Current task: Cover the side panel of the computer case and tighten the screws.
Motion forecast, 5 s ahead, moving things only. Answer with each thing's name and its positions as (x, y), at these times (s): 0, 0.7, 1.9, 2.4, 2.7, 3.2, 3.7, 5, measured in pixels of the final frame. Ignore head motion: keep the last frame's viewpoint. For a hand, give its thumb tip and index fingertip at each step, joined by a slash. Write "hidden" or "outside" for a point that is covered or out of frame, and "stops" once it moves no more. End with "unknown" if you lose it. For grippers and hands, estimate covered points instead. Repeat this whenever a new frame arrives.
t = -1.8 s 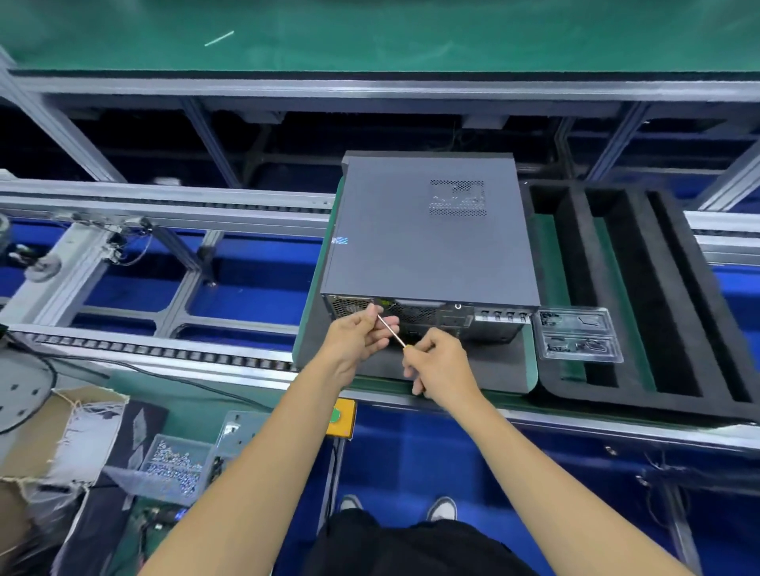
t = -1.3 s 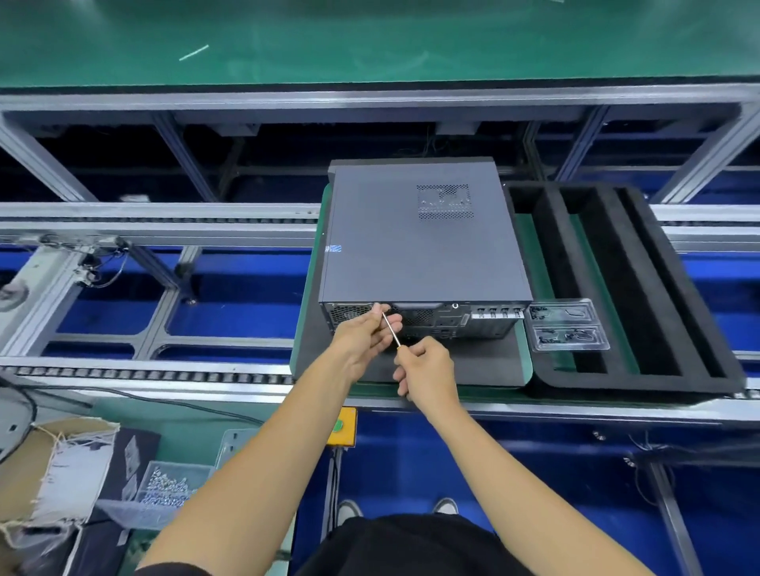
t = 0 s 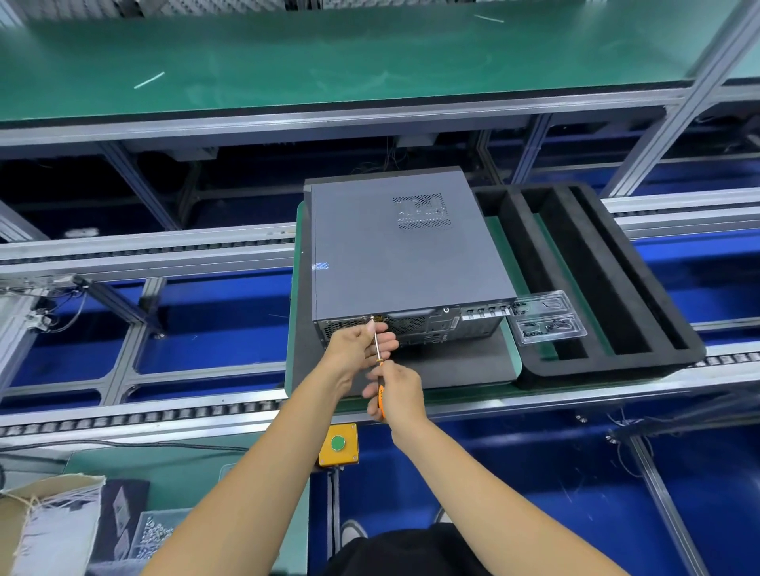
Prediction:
orange-handled screwdriver: (380, 371) (382, 370) (384, 364) (386, 366) (380, 365) (381, 366) (378, 368) (421, 368)
left hand: (371, 325)/(385, 329) (374, 325)/(389, 329) (377, 324)/(388, 329) (374, 323)/(385, 328) (370, 323)/(380, 328) (352, 331)/(365, 348) (364, 337)/(365, 341) (398, 325)/(404, 325)
right hand: (382, 372)/(369, 378) (386, 372)/(369, 383) (382, 375)/(382, 377) (381, 379)/(380, 385) (372, 382)/(369, 386) (378, 370)/(364, 378) (374, 367)/(361, 374) (426, 380)/(430, 390)

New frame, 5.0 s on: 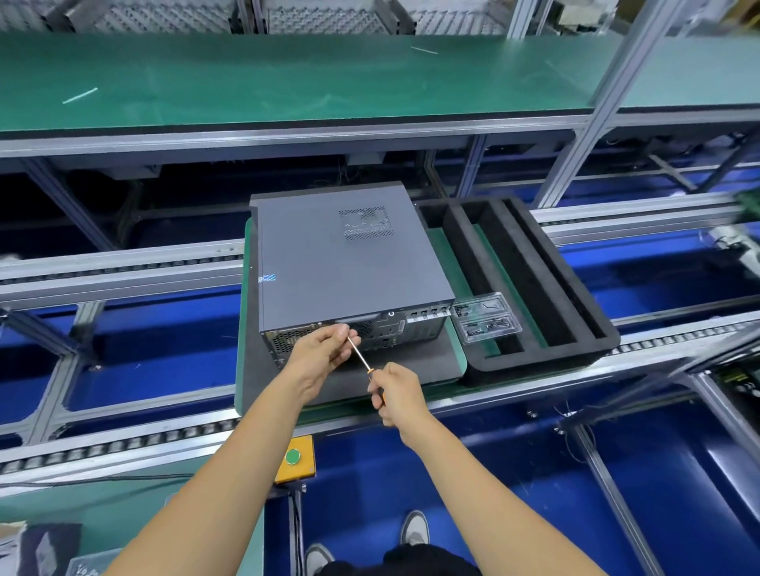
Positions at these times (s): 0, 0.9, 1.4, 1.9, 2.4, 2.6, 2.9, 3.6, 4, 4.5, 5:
orange-handled screwdriver: (369, 371) (449, 355) (457, 344) stops
left hand: (345, 331)/(352, 331) (444, 311)/(446, 317) (446, 304)/(450, 309) (444, 308)/(452, 312) (450, 311)/(454, 314) (451, 313)/(452, 316) stops
right hand: (374, 382)/(378, 390) (449, 364)/(449, 373) (457, 352)/(462, 359) (454, 355)/(450, 359) (458, 355)/(449, 363) (451, 361)/(453, 365) (457, 355)/(447, 365) (452, 358)/(451, 364) (452, 353)/(443, 361) stops

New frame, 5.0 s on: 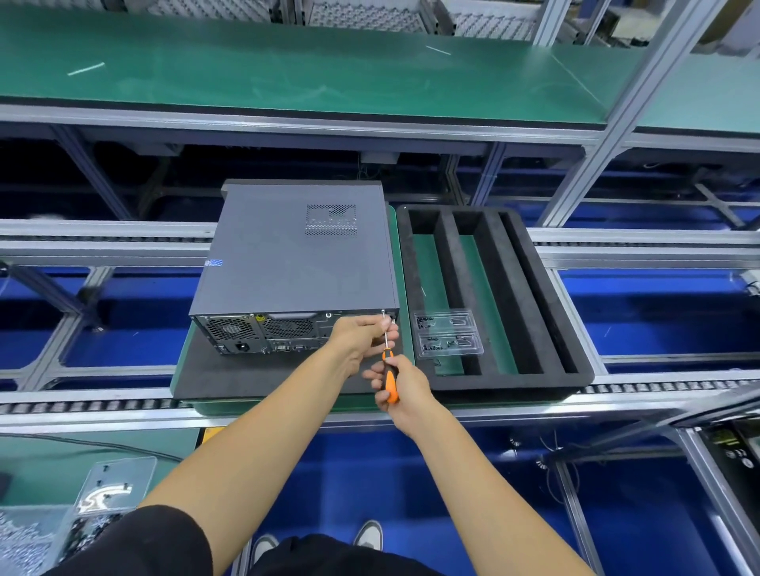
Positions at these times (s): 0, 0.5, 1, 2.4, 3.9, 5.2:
orange-handled screwdriver: (388, 359) (392, 356) (396, 356) (344, 351) (258, 368) (250, 369)
left hand: (389, 324)/(390, 325) (389, 322)/(392, 322) (392, 321)/(392, 322) (335, 324)/(356, 324) (251, 326)/(262, 321) (239, 318)/(238, 326)
right hand: (385, 365)/(374, 372) (391, 371)/(398, 375) (395, 368)/(400, 373) (349, 354)/(349, 369) (296, 338)/(266, 294) (252, 392)/(246, 394)

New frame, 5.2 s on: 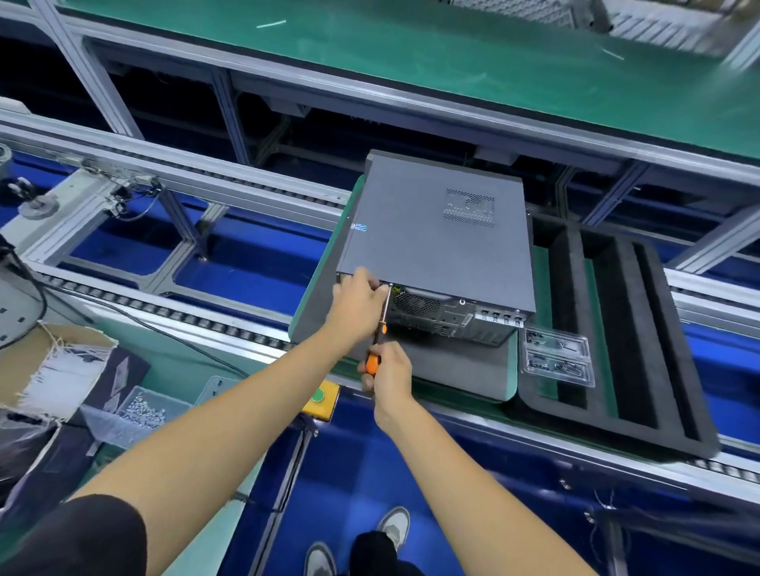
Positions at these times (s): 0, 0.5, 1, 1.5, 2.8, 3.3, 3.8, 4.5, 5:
orange-handled screwdriver: (380, 336) (386, 329) (380, 324) (389, 327) (397, 293) (339, 269) (335, 274) (225, 420) (208, 430)
left hand: (378, 285)/(374, 292) (388, 259)/(399, 241) (388, 259)/(399, 240) (390, 262)/(398, 241) (396, 279)/(415, 283) (356, 280)/(339, 280) (352, 280)/(333, 282) (231, 421)/(221, 418) (214, 434)/(204, 425)
right hand: (376, 357)/(373, 357) (379, 346)/(380, 351) (370, 334)/(372, 341) (385, 332)/(390, 340) (430, 311)/(436, 298) (501, 308)/(510, 282) (481, 314)/(506, 283) (324, 439)/(313, 408) (303, 442)/(310, 396)

